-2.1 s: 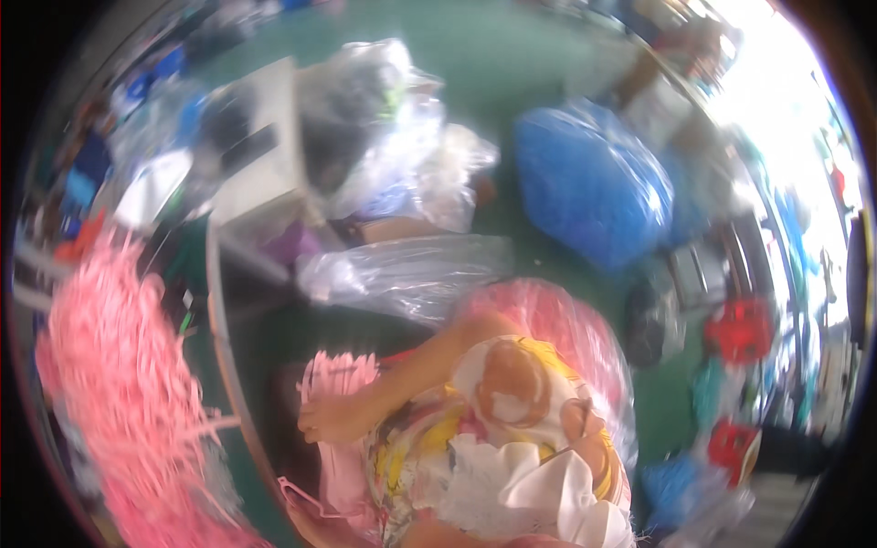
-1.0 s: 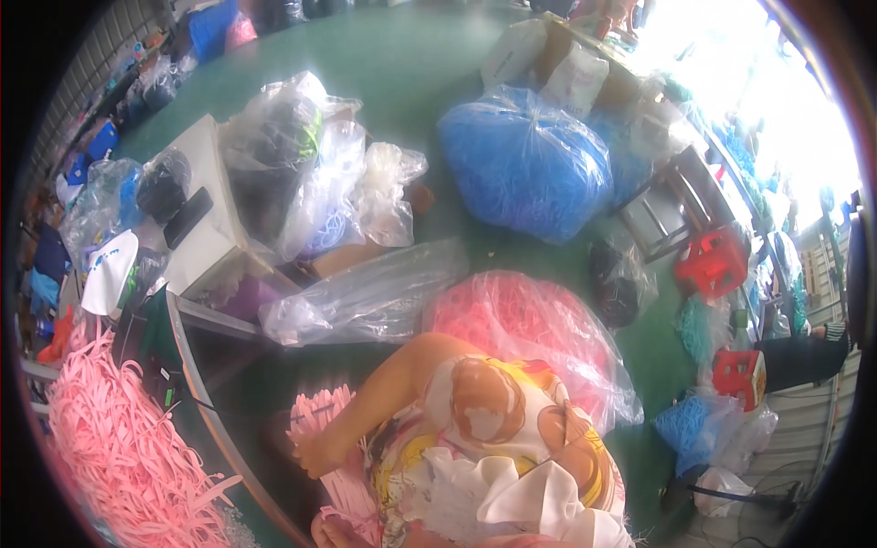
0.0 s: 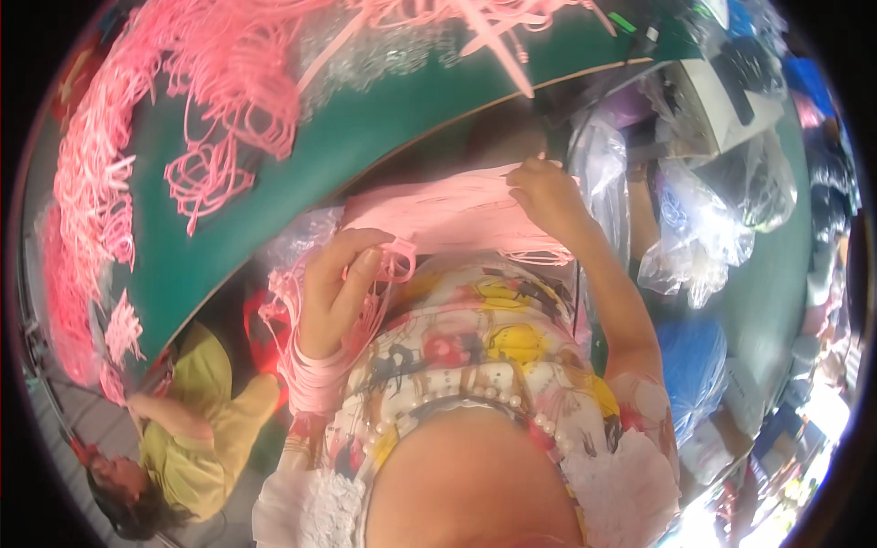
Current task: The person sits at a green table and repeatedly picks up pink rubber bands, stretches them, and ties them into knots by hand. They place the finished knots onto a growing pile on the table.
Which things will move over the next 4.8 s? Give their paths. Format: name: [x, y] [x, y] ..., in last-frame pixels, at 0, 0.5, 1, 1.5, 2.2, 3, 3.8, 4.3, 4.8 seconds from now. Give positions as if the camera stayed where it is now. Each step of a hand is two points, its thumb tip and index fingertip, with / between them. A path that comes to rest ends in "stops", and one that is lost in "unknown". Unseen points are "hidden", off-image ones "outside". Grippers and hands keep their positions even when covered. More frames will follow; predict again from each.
pink goggle frame: [397, 260] [376, 270] [470, 249] [471, 240] [449, 254] [442, 254] [420, 247] [401, 272] hidden
flat pink strap: hidden hidden [491, 205] [516, 216] [475, 228] [453, 235] [431, 232] [431, 231] [428, 238]
bunch of pink strapped goggle frames: [304, 342] [305, 356] [312, 323] [317, 317] [306, 326] [311, 326] [311, 331] [312, 332] [313, 339]
left hand: [374, 254]/[385, 241] [354, 263]/[364, 251] [463, 240]/[468, 230] [457, 234]/[466, 224] [435, 237]/[452, 232] [434, 239]/[444, 243] [407, 236]/[416, 238] [411, 245]/[409, 260] [410, 257]/[397, 272]
right hand: [516, 192]/[514, 187] [507, 196]/[507, 192] [507, 205]/[507, 203] [565, 225]/[547, 223] [480, 222]/[472, 231] [456, 230]/[454, 234] [438, 217]/[438, 221] [449, 216]/[443, 216] [449, 212]/[434, 214]

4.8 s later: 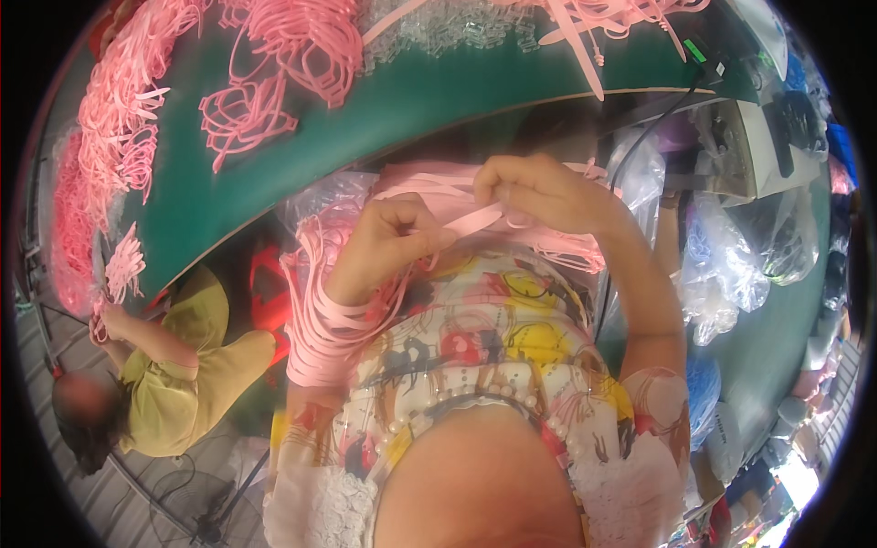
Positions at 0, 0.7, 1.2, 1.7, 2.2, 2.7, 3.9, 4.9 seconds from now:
flat pink strap: [474, 221] [464, 227] [480, 221] [464, 222] [461, 221] [456, 224] [465, 232] [450, 223]
bunch of pink strapped goggle frames: [332, 304] [331, 308] [322, 309] [320, 310] stops
left hand: [451, 236]/[434, 249] [445, 242]/[445, 254] [468, 258]/[468, 262] [469, 263]/[463, 266] [468, 260]/[466, 268] [460, 236]/[455, 249] [447, 242]/[458, 224] [457, 221]/[461, 216]
right hand: [501, 198]/[484, 197] [486, 218]/[480, 208] [419, 104]/[414, 91] [406, 82]/[400, 75] [410, 75]/[396, 64] [457, 213]/[451, 209] [477, 222]/[468, 222] [469, 220]/[469, 211]

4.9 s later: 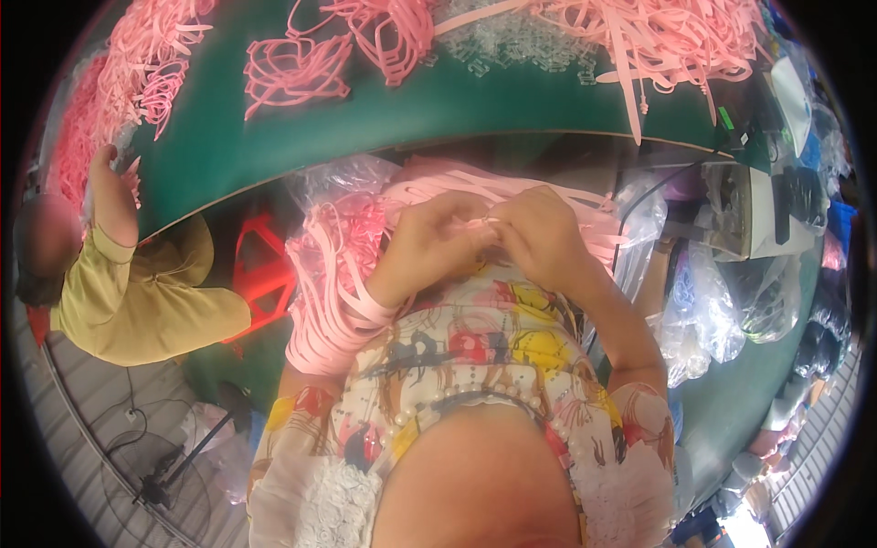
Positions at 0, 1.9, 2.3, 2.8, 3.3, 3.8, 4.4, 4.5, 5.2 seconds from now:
pink goggle frame: hidden [489, 224] [569, 184] [549, 190] [536, 243] [546, 217] [529, 235] [524, 238] [562, 234]
flat pink strap: [480, 223] [467, 193] [463, 189] [424, 189] [476, 187] [505, 193] [491, 197] [492, 196] [509, 222]
left hand: [488, 223]/[490, 219] [437, 201]/[447, 189] [412, 164]/[418, 160] [412, 167]/[452, 159] [490, 192]/[513, 190] [483, 195]/[514, 199] [507, 209]/[501, 198] [507, 206]/[501, 198] [470, 215]/[486, 230]
right hand: [498, 224]/[500, 216] [525, 219]/[516, 199] [682, 255]/[653, 232] [626, 247]/[605, 227] [533, 242]/[546, 185] [532, 243]/[555, 173] [525, 244]/[536, 179] [518, 244]/[528, 179] [541, 247]/[542, 220]

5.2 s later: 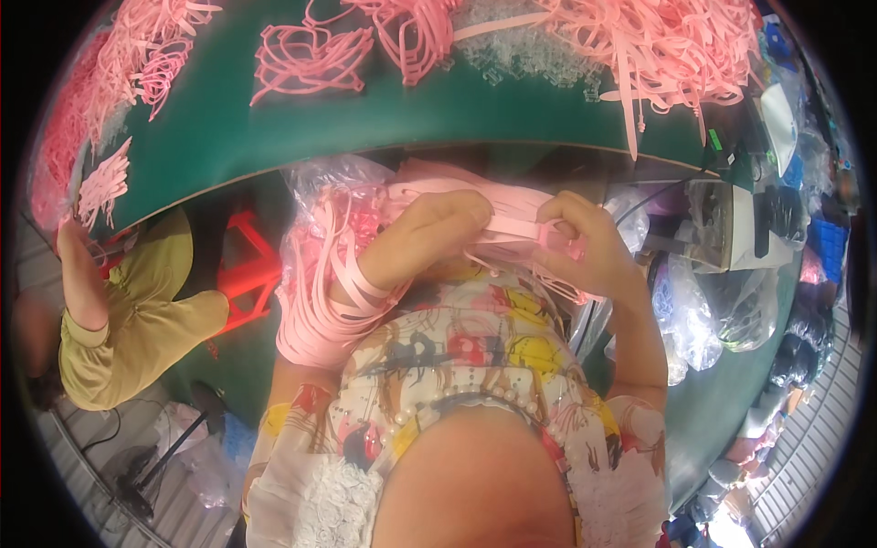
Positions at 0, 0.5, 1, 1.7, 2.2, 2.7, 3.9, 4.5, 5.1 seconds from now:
pink goggle frame: [562, 241] [574, 245] hidden hidden [579, 263] [578, 260] hidden hidden hidden
flat pink strap: [513, 227] [522, 245] [527, 242] [510, 249] [519, 263] [526, 269] [526, 279] [521, 271] [526, 259]
small clear buckle: hidden hidden hidden hidden [538, 238] [540, 255] [526, 268] [525, 259] [515, 247]
bunch of pink strapped goggle frames: [326, 288] [329, 285] [349, 262] [351, 261] [348, 269] [347, 270] [350, 278] [352, 281] [342, 279]
left hand: [477, 218]/[490, 235] [491, 240]/[488, 246] [507, 168]/[504, 160] [492, 148]/[490, 129] [529, 237]/[536, 228] [518, 259]/[528, 247] [521, 280]/[520, 286] [517, 260]/[522, 277] [509, 252]/[513, 268]
right hand: [541, 253]/[543, 227] [549, 248]/[546, 250] [560, 254]/[562, 258] [543, 261]/[545, 265] [549, 268]/[551, 266] [552, 267]/[554, 264] [533, 266]/[539, 265] [530, 256]/[537, 254] [517, 275]/[519, 244]

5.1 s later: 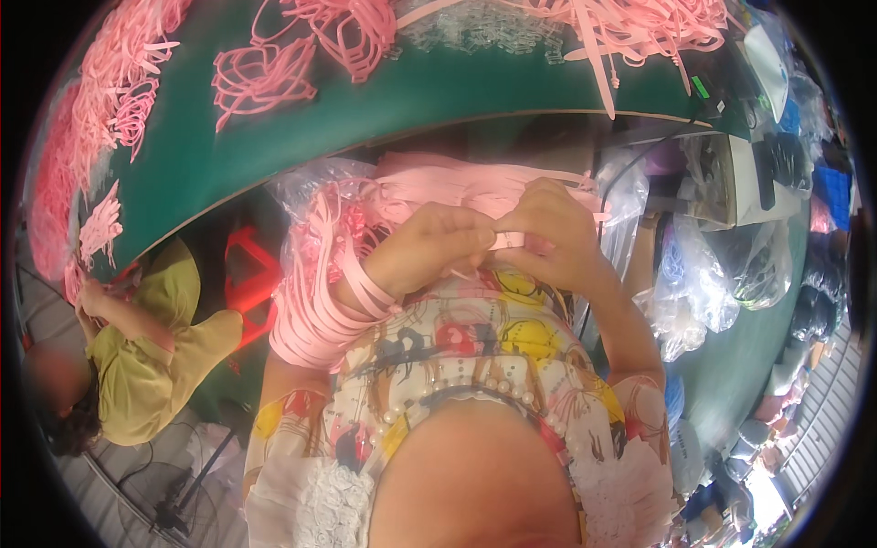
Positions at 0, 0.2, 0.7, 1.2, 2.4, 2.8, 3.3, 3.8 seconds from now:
pink goggle frame: hidden [534, 236] [535, 228] hidden hidden [414, 149] hidden hidden
flat pink strap: [506, 240] [505, 234] [499, 220] [490, 221] [493, 232] [428, 203] hidden hidden
bunch of pink strapped goggle frames: [322, 285] [323, 285] [323, 287] [325, 287] [321, 290] [296, 310] [290, 297] [290, 303]
left hand: [486, 235]/[495, 250] [489, 231]/[497, 240] [482, 224]/[487, 213] [479, 221]/[477, 228] [477, 232]/[480, 218] [412, 196]/[443, 185] [480, 242]/[509, 216] [411, 182]/[420, 162]
right hand: [500, 257]/[496, 225] [503, 243]/[502, 218] [501, 228]/[498, 210] [500, 222]/[497, 211] [502, 232]/[492, 223] [460, 232]/[454, 208] [314, 287]/[326, 274] [303, 65]/[290, 61]

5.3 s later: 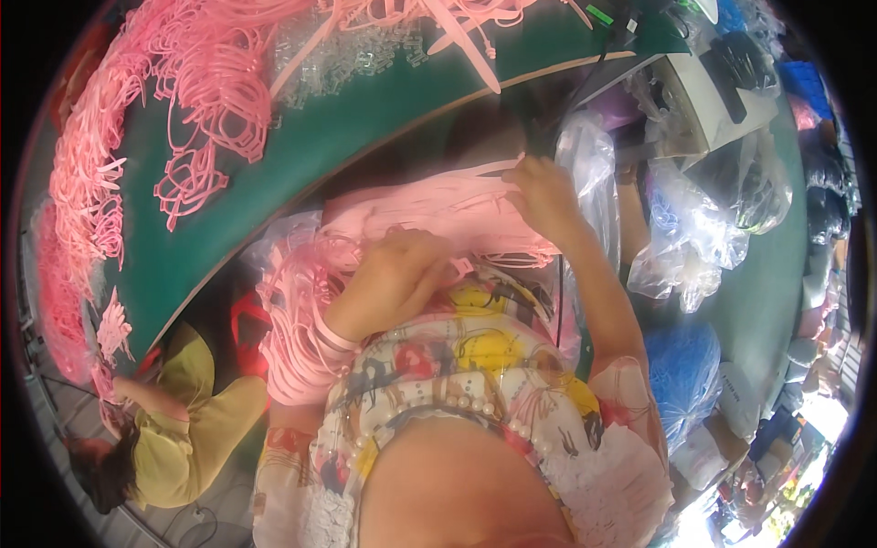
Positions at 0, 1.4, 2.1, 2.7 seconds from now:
pink goggle frame: [460, 267] [450, 278] [411, 257] [401, 272]
flat pink strap: [491, 169] [477, 172] [425, 205] [419, 246]
bunch of pink strapped goggle frames: [304, 322] [299, 328] [286, 335] [285, 344]
left hand: [439, 264]/[450, 252] [434, 279]/[441, 270] [392, 250]/[406, 246] [383, 260]/[396, 257]
right hand: [516, 196]/[508, 180] [511, 182]/[506, 183] [453, 217]/[441, 214] [419, 242]/[417, 252]

